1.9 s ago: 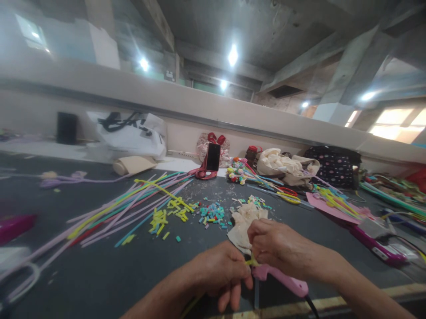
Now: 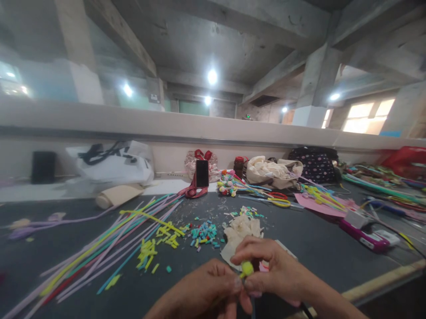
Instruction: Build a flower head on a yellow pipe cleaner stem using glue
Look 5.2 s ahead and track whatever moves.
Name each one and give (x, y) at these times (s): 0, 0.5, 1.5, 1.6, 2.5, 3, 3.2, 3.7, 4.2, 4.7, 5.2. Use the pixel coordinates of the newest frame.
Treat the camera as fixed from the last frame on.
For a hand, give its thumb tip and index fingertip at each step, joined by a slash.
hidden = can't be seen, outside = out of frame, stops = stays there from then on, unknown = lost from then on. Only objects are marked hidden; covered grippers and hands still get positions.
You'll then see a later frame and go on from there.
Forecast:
yellow pipe cleaner stem with flower head: (243, 275) (243, 274) (238, 260) (239, 260) (160, 285) outside outside outside (183, 283) (205, 252) (202, 252)
short yellow pipe cleaner piece: (155, 269) (155, 269) (155, 269) (155, 269) (151, 271) (149, 273) (161, 269) (193, 258) (228, 246) (217, 250) (215, 256)
left hand: (245, 280)/(249, 316) (245, 278)/(250, 311) (239, 263)/(245, 298) (240, 261)/(245, 295) (182, 259)/(176, 267) (135, 249)/(133, 260) (141, 249)/(135, 267) (148, 251)/(145, 261) (207, 234)/(207, 239) (221, 255)/(215, 251) (220, 252)/(214, 257)
right hand: (247, 289)/(232, 270) (249, 290)/(233, 265) (239, 273)/(231, 253) (239, 272)/(233, 255) (223, 261)/(218, 243) (168, 264)/(162, 271) (153, 272)/(155, 269) (186, 252)/(176, 257) (231, 243)/(230, 243) (221, 248)/(222, 251) (218, 253)/(221, 258)

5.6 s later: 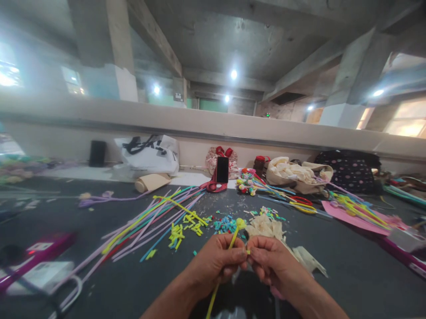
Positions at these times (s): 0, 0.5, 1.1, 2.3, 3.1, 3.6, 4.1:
yellow pipe cleaner stem with flower head: (231, 245) (230, 244) (230, 243) (230, 264) (226, 269) (226, 283) (253, 240)
pink hot glue gun: (277, 292) (277, 292) (277, 292) (277, 292) (277, 292) (285, 276) (305, 265)
left hand: (250, 253)/(244, 258) (247, 250)/(242, 255) (247, 247)/(242, 257) (246, 243)/(249, 256) (246, 243)/(247, 255) (258, 242)/(257, 253) (258, 248)/(257, 258)
right hand: (251, 250)/(250, 257) (248, 248)/(247, 254) (245, 249)/(246, 249) (260, 255)/(261, 262) (279, 254)/(277, 256) (296, 296)/(286, 273) (311, 274)/(299, 265)

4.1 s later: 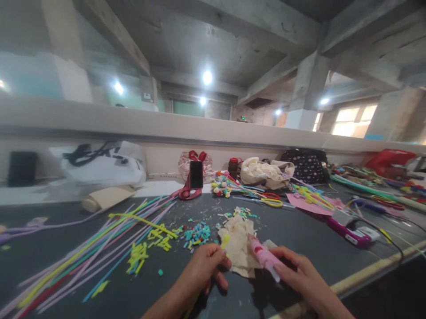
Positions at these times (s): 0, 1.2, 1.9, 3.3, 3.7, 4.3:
yellow pipe cleaner stem with flower head: (224, 244) (203, 267) (205, 275) stops
left hand: (228, 252)/(228, 262) (218, 248)/(218, 260) (220, 252)/(220, 264) stops

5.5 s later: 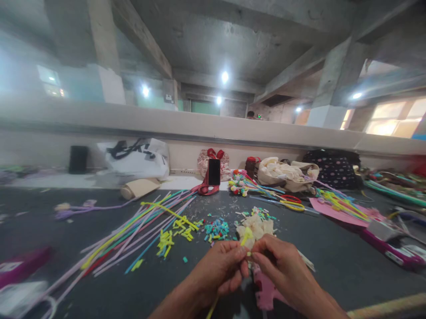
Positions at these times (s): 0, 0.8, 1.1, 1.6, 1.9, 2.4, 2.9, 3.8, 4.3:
yellow pipe cleaner stem with flower head: (243, 244) (250, 268) (251, 270) (250, 270) (250, 268) (236, 265) (245, 256) (236, 250) (245, 246)
short yellow pipe cleaner piece: (249, 253) (258, 256) (259, 259) (258, 260) (257, 259) hidden hidden hidden hidden
left hand: (249, 247)/(250, 269) (249, 276)/(260, 295) (249, 278)/(261, 298) (249, 277)/(260, 296) (250, 275)/(260, 295) (244, 256)/(254, 279) (242, 259)/(246, 289) (240, 248)/(247, 273) (246, 249)/(244, 278)
right hand: (255, 254)/(257, 265) (263, 252)/(263, 262) (263, 255)/(263, 264) (261, 253)/(260, 264) (260, 252)/(258, 263) (267, 258)/(255, 228) (250, 269)/(239, 245) (251, 258)/(243, 226) (249, 258)/(243, 233)

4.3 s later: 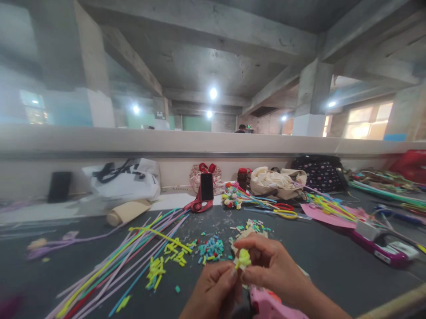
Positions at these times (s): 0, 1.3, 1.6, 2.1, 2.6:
yellow pipe cleaner stem with flower head: (238, 266) (212, 257) (212, 260) (214, 264) (212, 298)
left hand: (238, 269)/(239, 301) (210, 243)/(224, 244) (207, 241)/(214, 243) (214, 246)/(216, 252) (225, 254)/(225, 261)
right hand: (242, 279)/(235, 252) (207, 278)/(208, 279) (206, 271)/(212, 289) (205, 275)/(210, 291) outside/(268, 296)

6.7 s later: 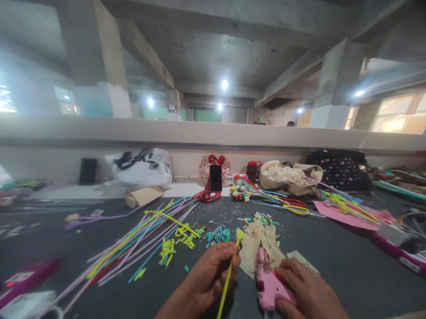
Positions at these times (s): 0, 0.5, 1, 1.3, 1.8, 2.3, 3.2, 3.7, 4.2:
yellow pipe cleaner stem with flower head: (229, 274) (238, 279) (237, 280) (185, 277) (146, 292) (146, 293) (189, 280) (207, 276) (209, 279)
pink hot glue gun: (269, 282) (266, 290) stops
tiny pipe cleaner snippet: hidden hidden hidden hidden hidden (214, 251) (216, 235) (219, 244) (224, 244)
left hand: (240, 251)/(236, 257) (246, 260)/(243, 273) (249, 264)/(248, 278) (203, 234)/(200, 239) (174, 232)/(172, 236) (178, 234)/(175, 241) (206, 239)/(204, 247) (213, 240)/(215, 248) (216, 245)/(218, 252)
right hand: (282, 299)/(274, 275) (261, 256)/(256, 255) (262, 258)/(257, 257) (272, 255)/(270, 254) (224, 243)/(222, 251) (213, 245)/(219, 248) (221, 241)/(218, 238) (217, 245)/(220, 249) (222, 238)/(226, 236)

